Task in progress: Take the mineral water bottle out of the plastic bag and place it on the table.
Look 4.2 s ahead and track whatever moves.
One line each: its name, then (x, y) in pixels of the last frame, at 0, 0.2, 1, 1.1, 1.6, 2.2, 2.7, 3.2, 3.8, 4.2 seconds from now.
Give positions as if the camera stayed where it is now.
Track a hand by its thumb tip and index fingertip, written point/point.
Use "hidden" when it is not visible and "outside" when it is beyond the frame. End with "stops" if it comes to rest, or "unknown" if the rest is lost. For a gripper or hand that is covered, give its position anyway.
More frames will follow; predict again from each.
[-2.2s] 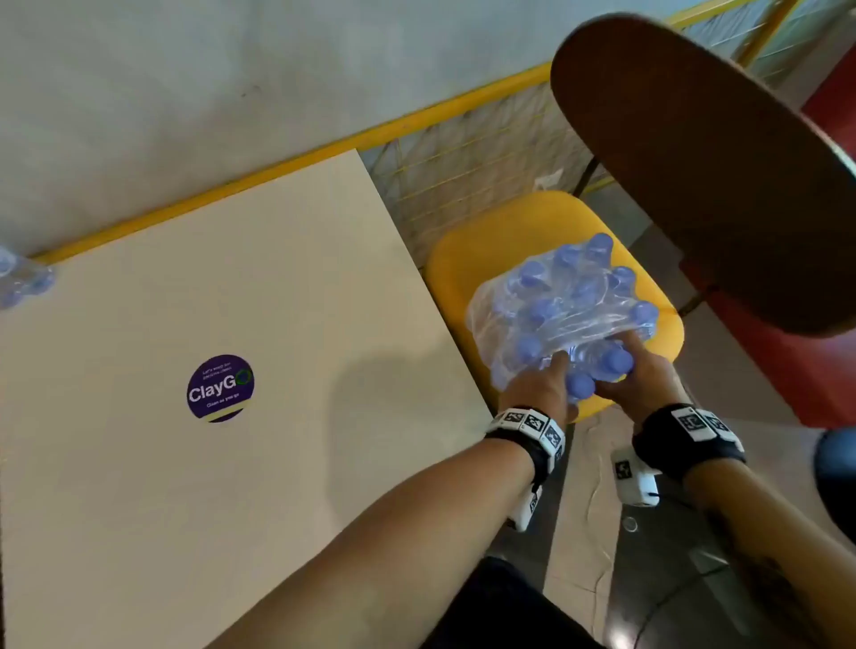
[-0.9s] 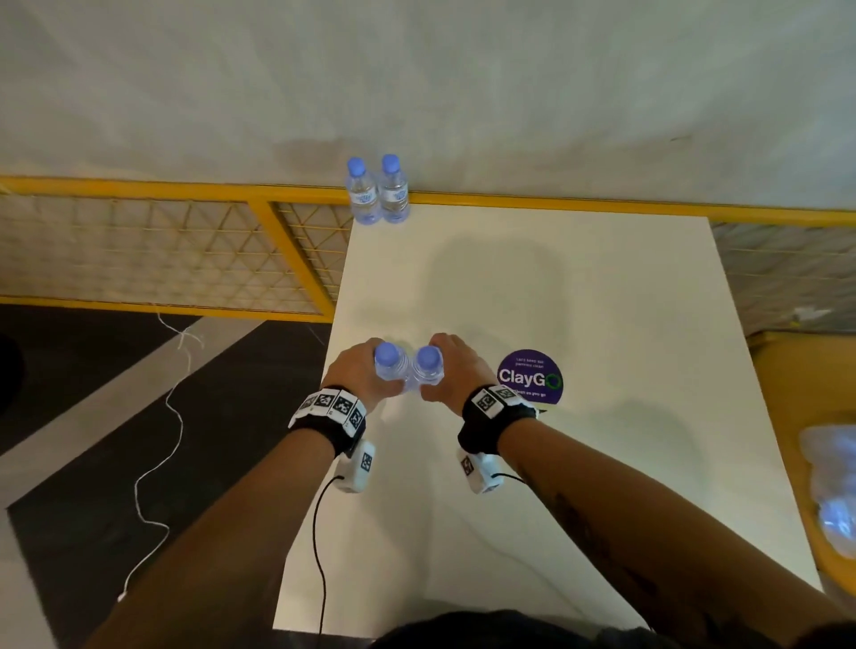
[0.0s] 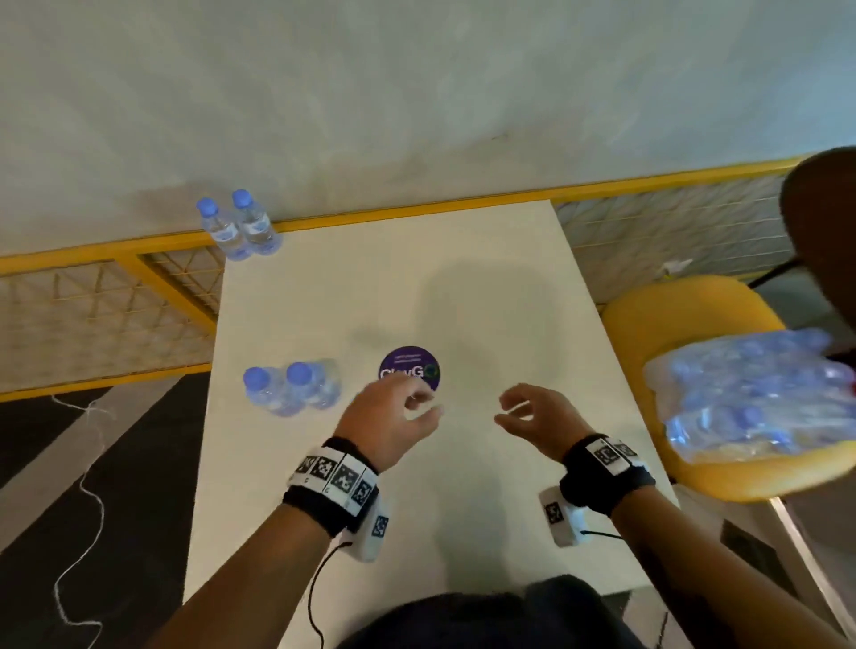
small water bottle with blue cap: hidden hidden (712, 420) (714, 421) (758, 439) (457, 428) (279, 441) (278, 426) (272, 423) (272, 423)
small water bottle with blue cap: hidden hidden (832, 423) (832, 423) (818, 436) (616, 458) (338, 427) (319, 420) stops
left hand: (441, 409)/(431, 402) (622, 464)/(606, 456) (773, 443)/(685, 429) (764, 429)/(675, 425) (801, 465)/(748, 439) (480, 452)/(468, 432) (300, 456)/(275, 432) (295, 444)/(282, 438) (320, 492)/(299, 490) (513, 471)/(498, 460)
right hand: (496, 421)/(504, 409) (663, 450)/(668, 450) (805, 427)/(836, 432) (804, 423)/(841, 427) (792, 450)/(812, 435) (614, 491)/(609, 454) (328, 460)/(336, 432) (309, 446)/(320, 418) (344, 467)/(366, 423) (559, 471)/(568, 463)

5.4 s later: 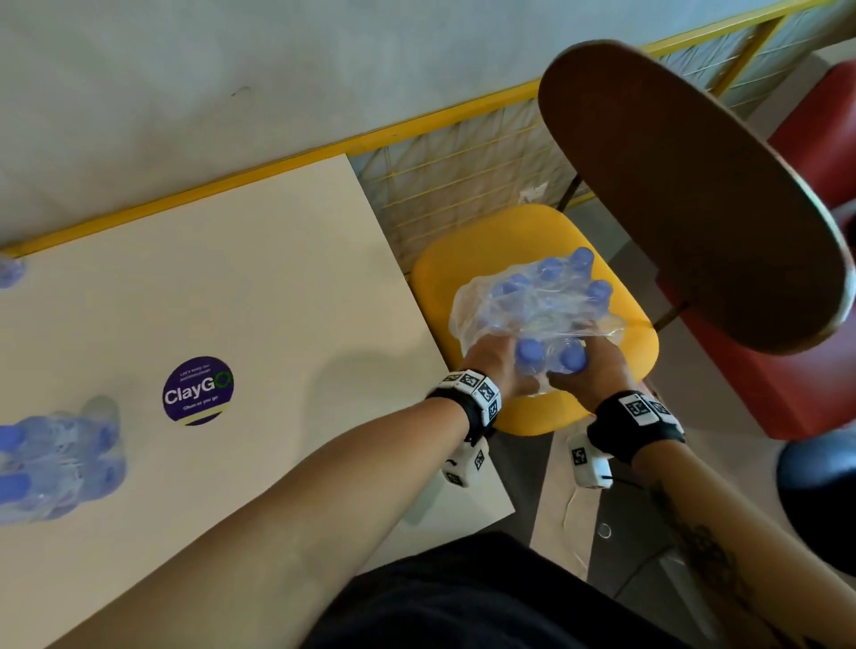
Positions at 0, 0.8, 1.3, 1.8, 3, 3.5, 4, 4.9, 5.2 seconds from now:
small water bottle with blue cap: (530, 357) (77, 433) (28, 442) (44, 439) stops
small water bottle with blue cap: (568, 357) (166, 492) (16, 506) (32, 493) (56, 480) stops
small water bottle with blue cap: hidden hidden hidden hidden hidden hidden (519, 308) (254, 381) (135, 404)
small water bottle with blue cap: hidden hidden hidden hidden hidden hidden (560, 336) (384, 444) (212, 450)
left hand: (538, 386)/(527, 343) (118, 450)/(95, 419) (66, 457)/(57, 426) (71, 448)/(65, 433) (383, 433)/(387, 423) (532, 349)/(520, 356) (520, 316)/(513, 318) (254, 418)/(242, 367) (124, 430)/(116, 396)
right hand: (551, 377)/(562, 350) (216, 505)/(234, 443) (86, 513)/(88, 464) (96, 502)/(100, 447) (441, 425)/(448, 423) (563, 339)/(567, 320) (546, 337)/(556, 334) (370, 484)/(375, 446) (190, 494)/(199, 447)

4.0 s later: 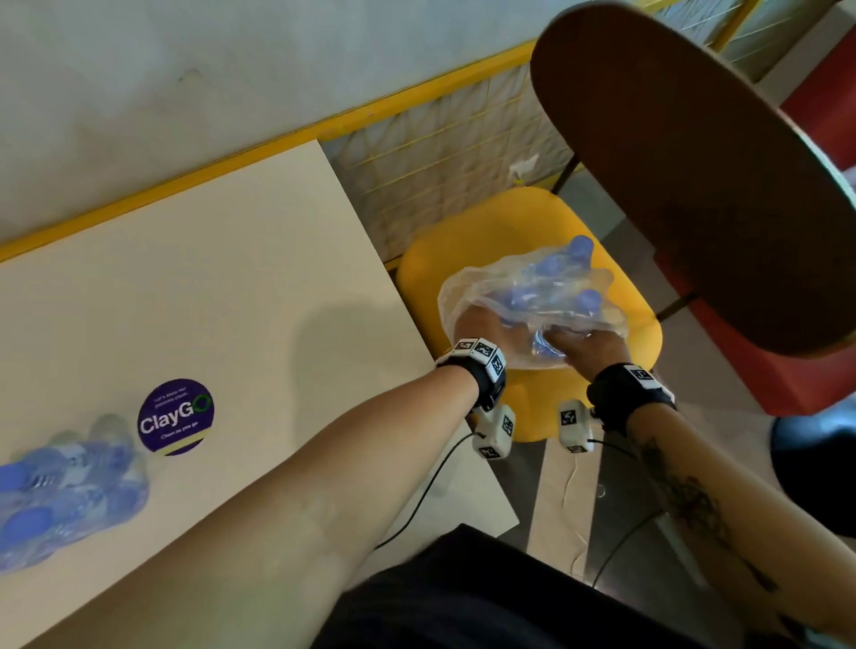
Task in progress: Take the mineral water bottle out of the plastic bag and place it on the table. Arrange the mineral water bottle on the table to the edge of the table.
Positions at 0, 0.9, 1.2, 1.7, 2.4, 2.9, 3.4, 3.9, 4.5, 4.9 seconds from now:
small water bottle with blue cap: (515, 308) (231, 417) (103, 449) (106, 448) (115, 453) stops
small water bottle with blue cap: (559, 335) (374, 478) (183, 497) (131, 500) stops
small water bottle with blue cap: hidden hidden hidden hidden hidden hidden (547, 284) (546, 294) (527, 321) (512, 403)
small water bottle with blue cap: hidden hidden hidden hidden hidden (569, 267) (569, 267) (587, 278) (574, 297) (567, 359)
clear plastic wrap bag: (530, 305) (530, 305) (530, 305) (530, 305) (530, 305) (530, 305) (530, 305) (538, 304) (528, 301) (542, 322)
left hand: (518, 320)/(509, 321) (231, 466)/(213, 409) (88, 485)/(75, 446) (90, 483)/(69, 450) (61, 472)/(64, 428) (405, 476)/(412, 451) (547, 353)/(535, 369) (523, 348)/(513, 325) (548, 325)/(531, 343) (542, 386)/(530, 400)
right hand: (546, 338)/(555, 333) (366, 521)/(368, 479) (171, 543)/(177, 490) (122, 537)/(132, 487) (148, 535)/(166, 449) (473, 431)/(480, 422) (553, 357)/(560, 337) (561, 348)/(567, 340) (542, 325)/(547, 323) (550, 341)/(553, 361)

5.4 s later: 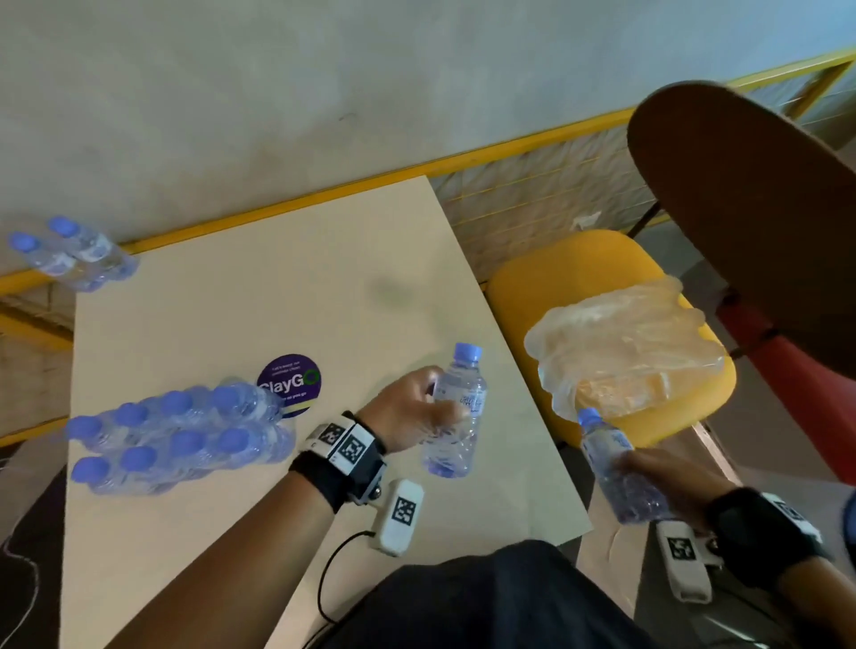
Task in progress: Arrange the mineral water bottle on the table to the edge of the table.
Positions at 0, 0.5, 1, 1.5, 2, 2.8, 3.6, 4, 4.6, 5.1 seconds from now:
small water bottle with blue cap: (107, 431) (107, 431) (107, 431) (107, 431) (107, 431) (99, 443) (64, 336) (75, 304) (71, 293) (58, 287)
small water bottle with blue cap: (112, 472) (112, 472) (112, 472) (112, 472) (112, 472) (102, 495) (76, 323) (92, 303) (85, 283) (66, 281)
small water bottle with blue cap: (455, 412) (271, 393) (269, 391) (283, 393) stops
small water bottle with blue cap: (619, 467) (344, 434) (290, 435) (287, 438) (291, 432) (297, 427) stops
left hand: (473, 414)/(461, 402) (295, 414)/(271, 377) (270, 412)/(268, 377) (275, 399)/(277, 374) (269, 400)/(268, 379) (62, 461)/(83, 458) (6, 335)/(17, 311) (25, 299)/(36, 284) (30, 285)/(36, 270) (20, 293)/outside
right hand: (613, 475)/(612, 483) (352, 471)/(350, 424) (289, 465)/(298, 423) (280, 467)/(284, 404) (282, 466)/(305, 391) (60, 488)/(67, 480) (45, 306)/(57, 298) (77, 295)/(82, 285) (77, 285)/(74, 263) (56, 293)/(79, 268)

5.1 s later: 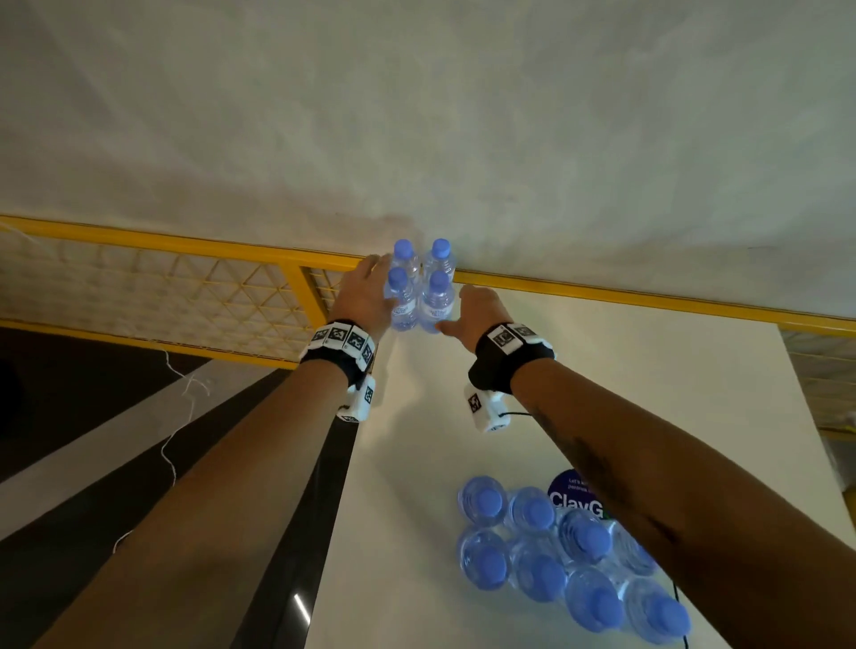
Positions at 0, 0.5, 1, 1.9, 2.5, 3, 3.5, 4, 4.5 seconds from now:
small water bottle with blue cap: (483, 500) (483, 500) (486, 494) (480, 287) (477, 270) stops
small water bottle with blue cap: (484, 557) (484, 557) (477, 573) (484, 341) (474, 311) (486, 315) stops
small water bottle with blue cap: (531, 513) (531, 513) (531, 513) (531, 513) (531, 513) (531, 513) (531, 513) (534, 514) (533, 363)
small water bottle with blue cap: (539, 570) (539, 570) (539, 570) (539, 570) (539, 570) (539, 570) (539, 570) (528, 581) (537, 427)
left hand: (392, 300)/(385, 259) (470, 496)/(483, 474) (481, 503)/(484, 488) (473, 285)/(474, 280) (470, 264)/(470, 267) (467, 260)/(470, 234) (553, 478)/(539, 470) (528, 519)/(532, 503) (539, 351)/(532, 343)
right hand: (440, 323)/(460, 304) (480, 537)/(497, 527) (509, 562)/(490, 535) (489, 325)/(493, 322) (474, 289)/(477, 287) (501, 310)/(508, 304) (522, 543)/(520, 517) (569, 583)/(542, 564) (554, 414)/(549, 405)

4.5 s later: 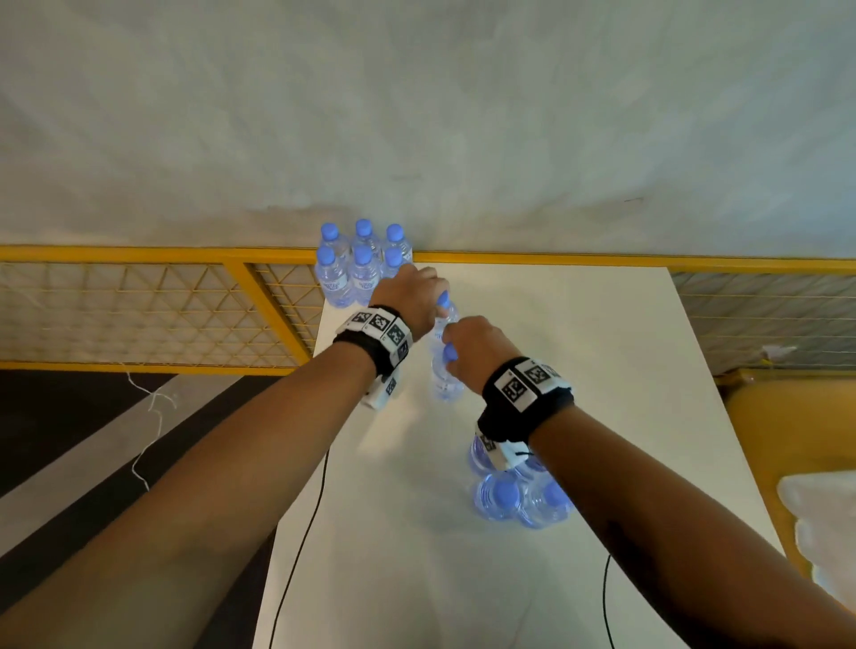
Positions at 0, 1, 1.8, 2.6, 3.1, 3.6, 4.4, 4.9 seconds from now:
small water bottle with blue cap: (443, 318) (427, 256) stops
small water bottle with blue cap: (448, 371) (427, 293) stops
small water bottle with blue cap: (484, 454) (484, 454) (484, 454) (497, 452) (481, 306) (462, 267) (466, 257) (466, 257)
small water bottle with blue cap: (498, 496) (498, 496) (498, 496) (493, 511) (477, 373) (464, 312) (461, 293) (461, 293)
left hand: (443, 306)/(438, 300) (414, 255)/(421, 260) (453, 370)/(461, 336) (493, 455)/(493, 441) (478, 300)/(475, 292) (454, 265)/(457, 260) (455, 255)/(462, 228) (555, 452)/(553, 449)
right hand: (455, 354)/(453, 349) (431, 266)/(427, 266) (463, 379)/(466, 354) (509, 504)/(502, 492) (488, 358)/(489, 354) (472, 300)/(473, 290) (479, 295)/(481, 283) (557, 492)/(542, 474)

